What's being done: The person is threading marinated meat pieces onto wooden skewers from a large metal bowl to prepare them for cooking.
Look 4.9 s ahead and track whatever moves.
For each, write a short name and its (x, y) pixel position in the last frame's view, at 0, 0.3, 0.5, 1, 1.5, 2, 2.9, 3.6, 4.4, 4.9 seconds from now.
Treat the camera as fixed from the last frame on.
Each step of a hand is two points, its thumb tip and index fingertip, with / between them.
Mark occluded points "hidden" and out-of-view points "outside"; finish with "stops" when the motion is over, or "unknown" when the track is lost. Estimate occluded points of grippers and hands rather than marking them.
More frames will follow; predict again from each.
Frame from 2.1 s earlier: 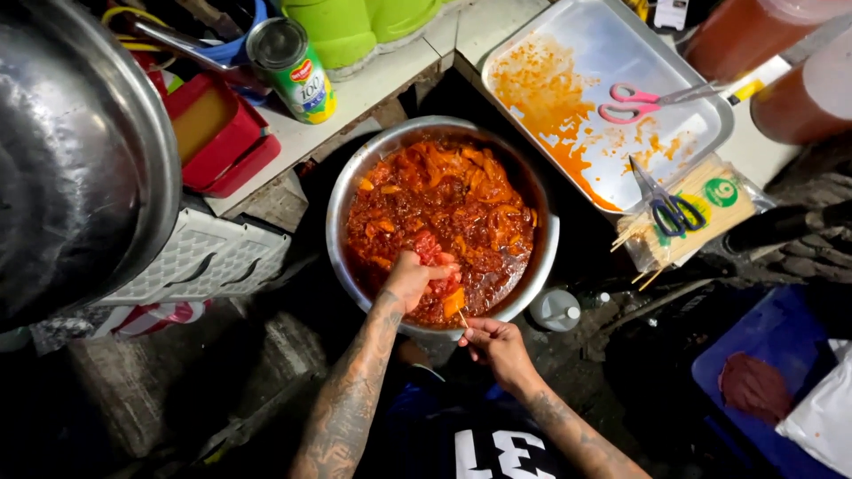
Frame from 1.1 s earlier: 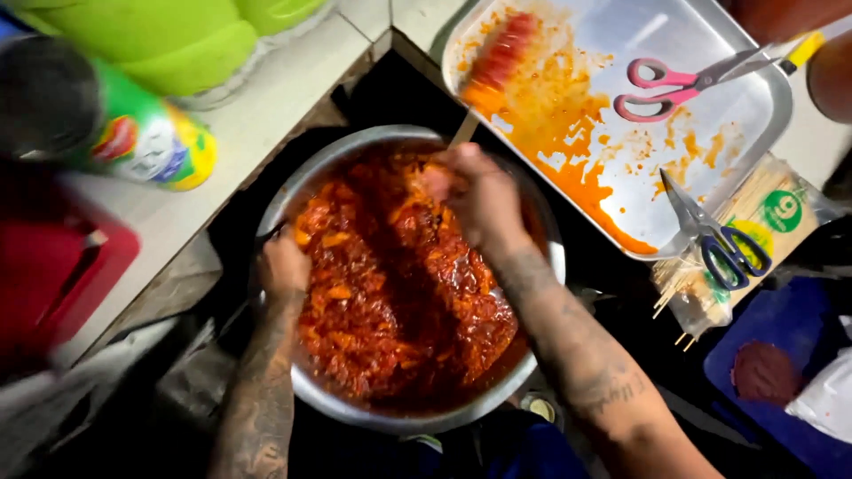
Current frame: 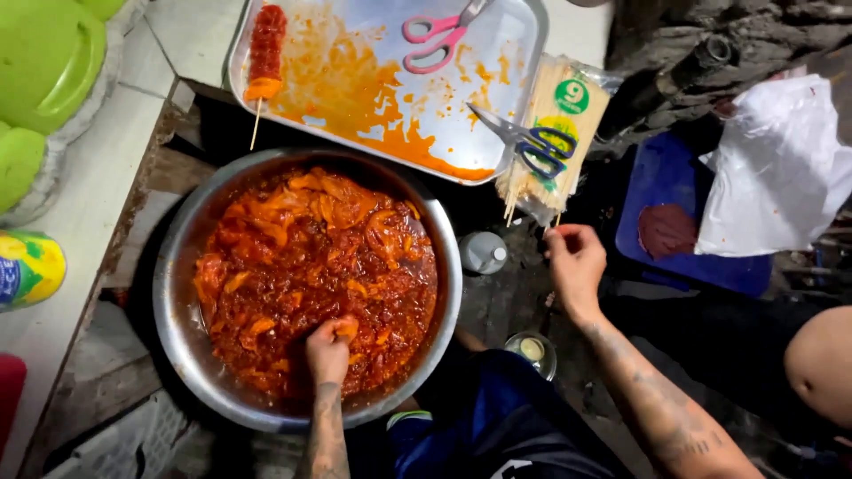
wooden skewer: hidden (524, 213) (517, 211) (492, 305) (411, 380) (396, 387) (401, 378) (395, 313) (403, 301) (409, 296)
orange chunk of marinated meat: (346, 329) (355, 328) (378, 333) (397, 313) (344, 352) (348, 357) (379, 355) (410, 323) (423, 312) (429, 309)
left hand: (349, 332)/(349, 319) (366, 336)/(358, 319) (391, 343)/(387, 325) (402, 317)/(406, 307) (333, 356)/(331, 334) (338, 355)/(337, 343) (365, 353)/(372, 340) (331, 353)/(324, 341) (335, 345)/(338, 344) (334, 361)/(331, 381)
right hand: (551, 234)/(556, 233) (509, 213)/(515, 213) (504, 226)/(518, 225) (500, 381)/(492, 369) (471, 418)/(436, 389) (449, 413)/(434, 399) (433, 398)/(423, 391) (423, 332)/(421, 336) (435, 326)/(432, 326) (440, 323)/(435, 323)

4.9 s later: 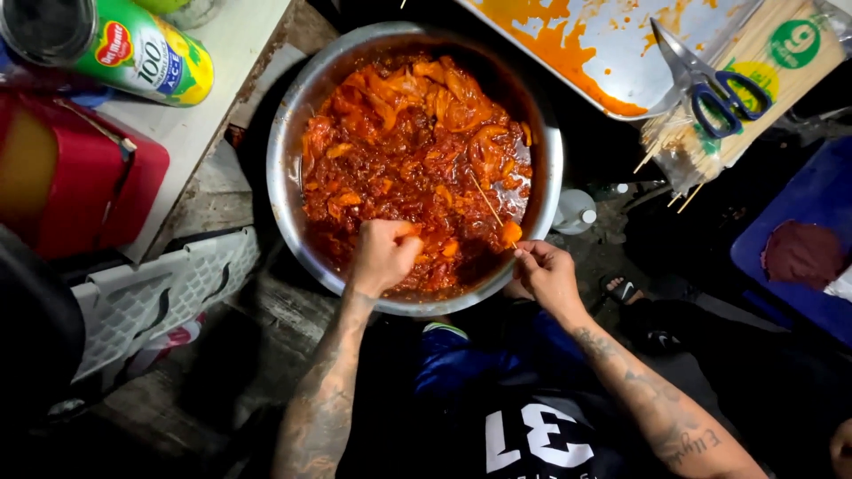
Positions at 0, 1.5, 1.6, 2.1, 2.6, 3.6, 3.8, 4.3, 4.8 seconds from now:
wooden skewer: (495, 213) (489, 217) (488, 216) (489, 218) (492, 216) (461, 248) (455, 266) (446, 281) (445, 280)
orange chunk of marinated meat: (511, 233) (507, 236) (506, 235) (505, 236) (508, 233) (478, 263) (472, 278) (463, 291) (461, 290)
red strip of marinated meat: hidden hidden hidden (384, 203) (364, 246) (398, 242) (409, 242) stops
left hand: (411, 245)/(404, 261) (375, 258)/(374, 254) (382, 263)/(380, 257) (406, 218)/(398, 200) (388, 248)/(376, 246) (405, 245)/(399, 235) (419, 246)/(407, 239) (414, 245)/(402, 242) (413, 244)/(407, 246)
right hand: (518, 250)/(512, 248) (513, 253)/(508, 253) (512, 253)/(507, 252) (511, 255)/(507, 251) (517, 250)/(513, 248) (485, 280)/(482, 278) (482, 298)/(476, 293) (477, 308)/(470, 305) (470, 309)/(463, 306)

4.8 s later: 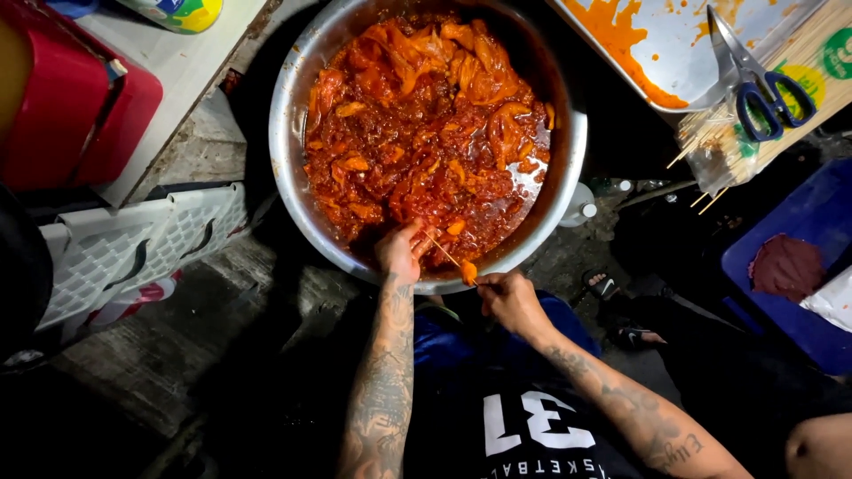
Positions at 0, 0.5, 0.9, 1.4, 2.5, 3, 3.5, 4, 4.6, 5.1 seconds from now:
wooden skewer: (453, 259) (451, 260) (451, 250) (473, 253) (468, 253) (467, 260) (470, 261) (477, 256) (473, 271) (468, 259)
orange chunk of marinated meat: (467, 271) (465, 273) (462, 265) (491, 269) (482, 271) (486, 281) (481, 279) (493, 274) (494, 290) (486, 277)
red strip of marinated meat: (417, 224) (418, 221) (423, 213) (431, 210) (442, 226) (440, 224) (449, 220) (450, 227) (446, 235) (444, 238)
left hand: (418, 219)/(412, 221) (421, 222)/(415, 224) (430, 211)/(423, 211) (437, 201)/(422, 192) (430, 201)/(426, 200) (440, 210)/(423, 202) (448, 208)/(429, 210) (440, 208)/(437, 204) (459, 214)/(437, 208) (430, 203)/(425, 210)
right hand: (476, 292)/(468, 288) (474, 290)/(465, 289) (476, 279)/(467, 277) (506, 287)/(497, 282) (495, 287)/(488, 280) (500, 299)/(492, 291) (492, 296)/(484, 288) (504, 289)/(498, 284) (507, 301)/(504, 320) (499, 294)/(491, 290)

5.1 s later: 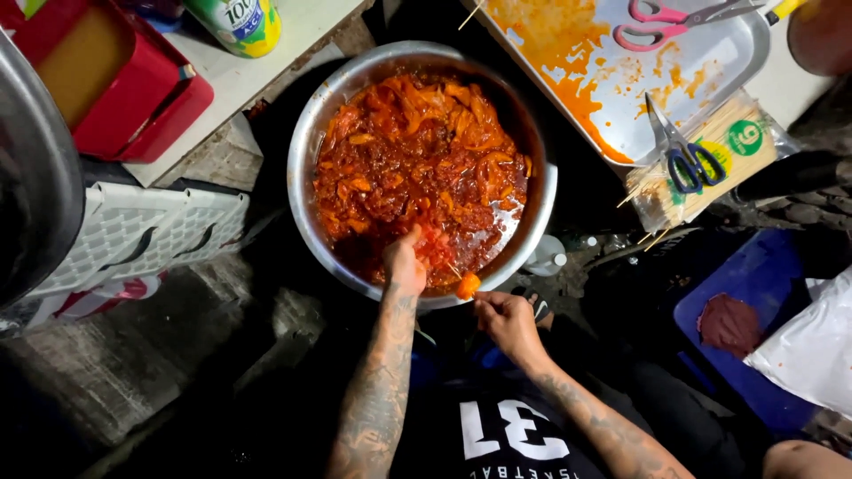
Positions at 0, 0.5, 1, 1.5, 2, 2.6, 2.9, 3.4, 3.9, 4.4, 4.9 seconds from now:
orange chunk of marinated meat: (467, 286) (462, 293) (465, 282) (479, 277) (493, 280) (464, 294) (464, 291) (468, 283) (470, 283) (469, 281) (477, 290)
red strip of marinated meat: (434, 246) (439, 251) (440, 252) (440, 249) (446, 251) (446, 250) (453, 251) (456, 260) (453, 253) stops
left hand: (426, 211)/(420, 222) (434, 226)/(432, 233) (427, 221)/(421, 222) (434, 230)/(430, 223) (438, 223)/(432, 221) (442, 229)/(429, 226) (455, 228)/(442, 230) (465, 239)/(459, 240) (486, 262)/(473, 247) (477, 270)/(477, 259) (430, 228)/(435, 221)
right hand: (477, 302)/(471, 299) (469, 309)/(463, 303) (474, 297)/(469, 293) (490, 292)/(483, 290) (509, 298)/(497, 290) (471, 311)/(465, 307) (468, 308)/(463, 305) (474, 299)/(469, 292) (473, 298)/(471, 292) (472, 286)/(475, 300) (483, 297)/(483, 310)

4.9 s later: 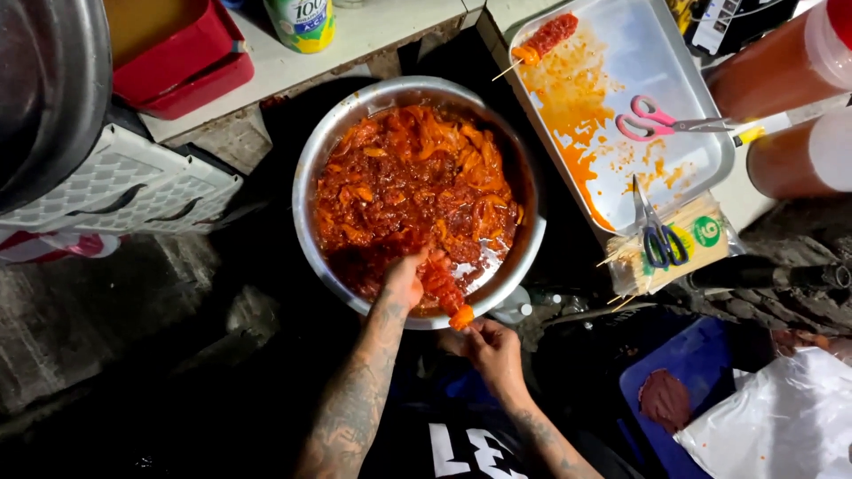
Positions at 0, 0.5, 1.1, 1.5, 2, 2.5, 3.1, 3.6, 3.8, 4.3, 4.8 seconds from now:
wooden skewer: (446, 290) (449, 295) (449, 299) (449, 298) (451, 298) (446, 300) (445, 295) (446, 301) (440, 298) (429, 291) (414, 277)
orange chunk of marinated meat: (461, 317) (466, 322) (466, 324) (466, 324) (468, 324) (460, 330) (459, 323) (463, 328) (456, 325) (441, 316) (424, 308)
red strip of marinated meat: (439, 281) (441, 286) (443, 291) (440, 289) (443, 287) (441, 289) (438, 284) (436, 288) (431, 287) (423, 283) (409, 261)
left hand: (427, 250)/(432, 244) (424, 250)/(429, 245) (435, 255)/(423, 251) (431, 255)/(428, 259) (431, 254)/(426, 252) (424, 257)/(418, 255) (428, 249)/(417, 251) (437, 254)/(420, 257) (432, 256)/(418, 257) (434, 260)/(423, 251) (430, 270)/(418, 266)
right hand: (466, 325)/(463, 337) (472, 333)/(465, 338) (474, 338)/(468, 341) (476, 335)/(469, 339) (473, 334)/(470, 339) (462, 341)/(459, 344) (462, 331)/(459, 336) (468, 336)/(465, 341) (460, 333)/(459, 339) (441, 324)/(441, 332) (428, 315)/(426, 323)

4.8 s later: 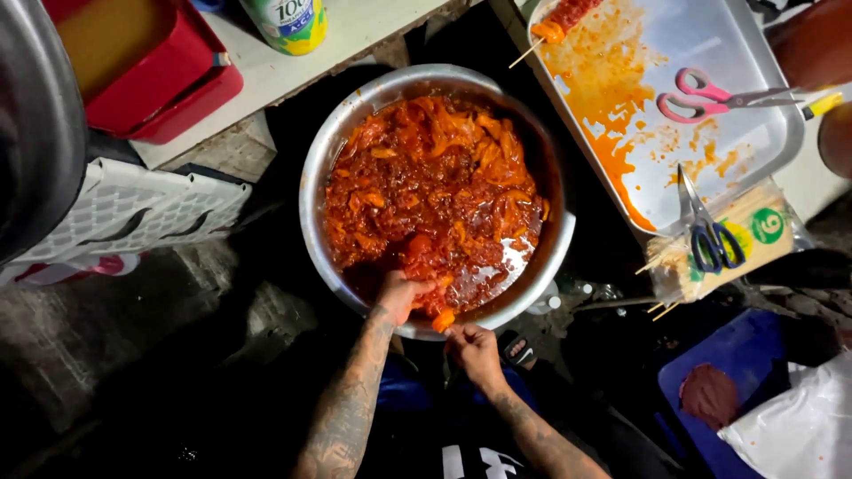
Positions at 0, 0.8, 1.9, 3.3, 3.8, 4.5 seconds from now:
wooden skewer: (430, 287) (428, 278) (422, 289) (357, 297) (354, 279) (423, 269)
dark blue-handled scissors: (706, 228) (706, 228) (706, 228) (420, 300) (581, 288) (710, 241)
orange chunk of marinated meat: (442, 319) (441, 310) (427, 314) (342, 328) (347, 300) (435, 283)
red strip of marinated meat: (423, 270) (424, 265) (416, 270) (365, 282) (360, 262) (410, 252)
left hand: (446, 281)/(434, 275) (450, 298)/(451, 281) (406, 264)/(407, 257) (378, 260)/(375, 267) (371, 229)/(367, 227) (396, 221)/(396, 213)
right hand: (447, 327)/(445, 335) (446, 319)/(444, 328) (624, 276)/(620, 274) (433, 329)/(414, 324) (562, 299)/(573, 297) (557, 310)/(552, 311)

